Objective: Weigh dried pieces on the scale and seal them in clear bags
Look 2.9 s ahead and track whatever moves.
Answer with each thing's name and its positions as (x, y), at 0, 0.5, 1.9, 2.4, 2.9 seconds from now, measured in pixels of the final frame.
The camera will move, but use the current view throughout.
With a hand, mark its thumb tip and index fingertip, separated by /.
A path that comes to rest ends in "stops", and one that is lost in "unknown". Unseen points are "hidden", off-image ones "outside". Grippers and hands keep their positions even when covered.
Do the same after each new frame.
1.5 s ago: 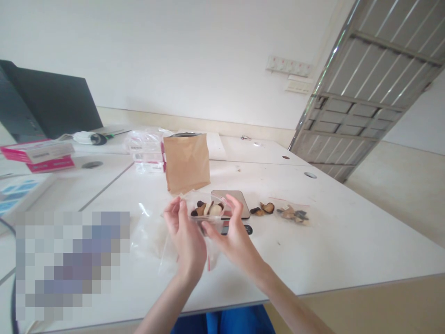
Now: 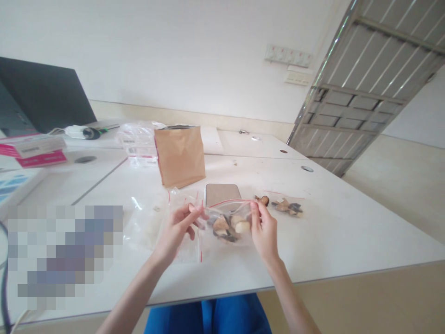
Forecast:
clear zip bag with red seal: (228, 224) (224, 225) (229, 243) (217, 245) (220, 244)
handful of brown and cream dried pieces: (230, 227) (225, 230) (227, 250) (217, 250) (219, 250)
left hand: (206, 205)/(204, 219) (202, 210)/(207, 219) (194, 216)/(203, 223) (185, 218)/(195, 227) (192, 223)/(198, 221)
right hand: (252, 204)/(245, 209) (249, 211)/(244, 212) (265, 215)/(252, 227) (248, 223)/(242, 227) (253, 221)/(241, 220)

